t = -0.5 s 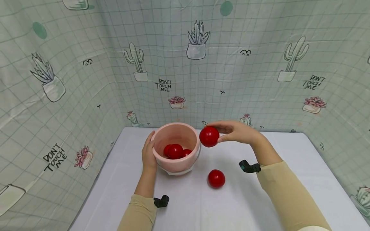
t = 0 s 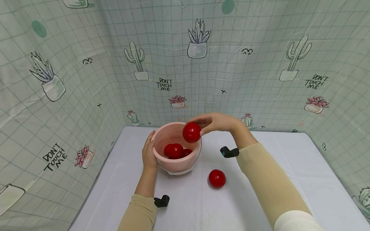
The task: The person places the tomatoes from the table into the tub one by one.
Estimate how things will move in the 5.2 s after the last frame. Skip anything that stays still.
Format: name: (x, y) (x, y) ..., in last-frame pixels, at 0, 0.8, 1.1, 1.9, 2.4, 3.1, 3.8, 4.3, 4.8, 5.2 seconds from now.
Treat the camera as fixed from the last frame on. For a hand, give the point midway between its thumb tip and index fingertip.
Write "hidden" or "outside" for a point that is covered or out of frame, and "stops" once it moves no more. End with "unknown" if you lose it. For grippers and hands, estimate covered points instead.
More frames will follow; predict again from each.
red tomato: (192, 132) (170, 140) (168, 146) (176, 146) stops
red tomato: (217, 178) (217, 178) (217, 178) (217, 178) (217, 178) (217, 178) (217, 178) (217, 178) (217, 165) (215, 150)
right hand: (194, 128) (172, 136) (169, 141) (173, 138) (193, 135) (219, 162) (219, 174) (219, 174) (219, 162) (217, 148)

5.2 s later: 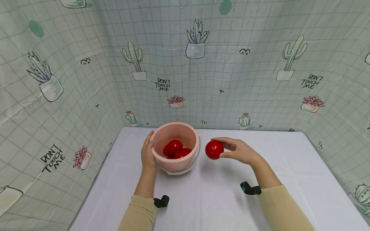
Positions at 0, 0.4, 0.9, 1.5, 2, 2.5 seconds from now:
red tomato: (214, 150) (209, 137) (198, 130) (181, 134) (172, 144) (168, 151)
right hand: (216, 147) (212, 135) (200, 128) (183, 131) (171, 140) (167, 146)

